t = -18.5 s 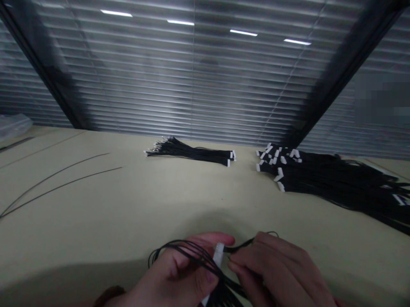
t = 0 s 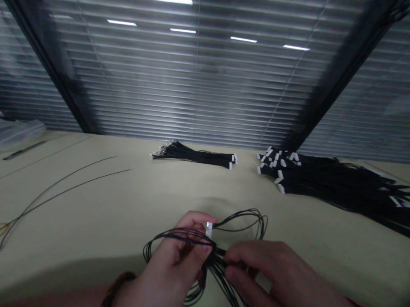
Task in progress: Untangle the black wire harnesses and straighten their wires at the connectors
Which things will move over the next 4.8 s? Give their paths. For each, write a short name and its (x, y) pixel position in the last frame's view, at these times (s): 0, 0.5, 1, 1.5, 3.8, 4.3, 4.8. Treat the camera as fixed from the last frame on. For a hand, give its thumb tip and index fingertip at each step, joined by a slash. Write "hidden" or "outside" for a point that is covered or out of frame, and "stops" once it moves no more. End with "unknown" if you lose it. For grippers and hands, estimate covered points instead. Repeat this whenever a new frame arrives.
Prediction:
black wire harness with white connectors: (210, 246) (215, 255) (215, 252) (215, 250) hidden (217, 273) (212, 249)
left hand: (213, 236)/(213, 227) (217, 250)/(222, 241) (219, 247)/(222, 240) (219, 245)/(220, 237) unknown
right hand: (234, 268)/(232, 285) (233, 265)/(228, 279) (230, 273)/(227, 286) (228, 269)/(223, 283) unknown

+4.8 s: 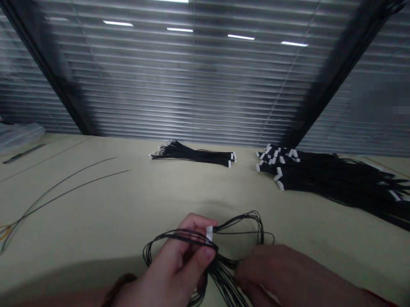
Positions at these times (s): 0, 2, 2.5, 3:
black wire harness with white connectors: (211, 246) (211, 267) (214, 272) (209, 241)
left hand: (211, 242)/(215, 233) (220, 263)/(225, 247) (224, 269)/(226, 254) (212, 234)/(210, 229)

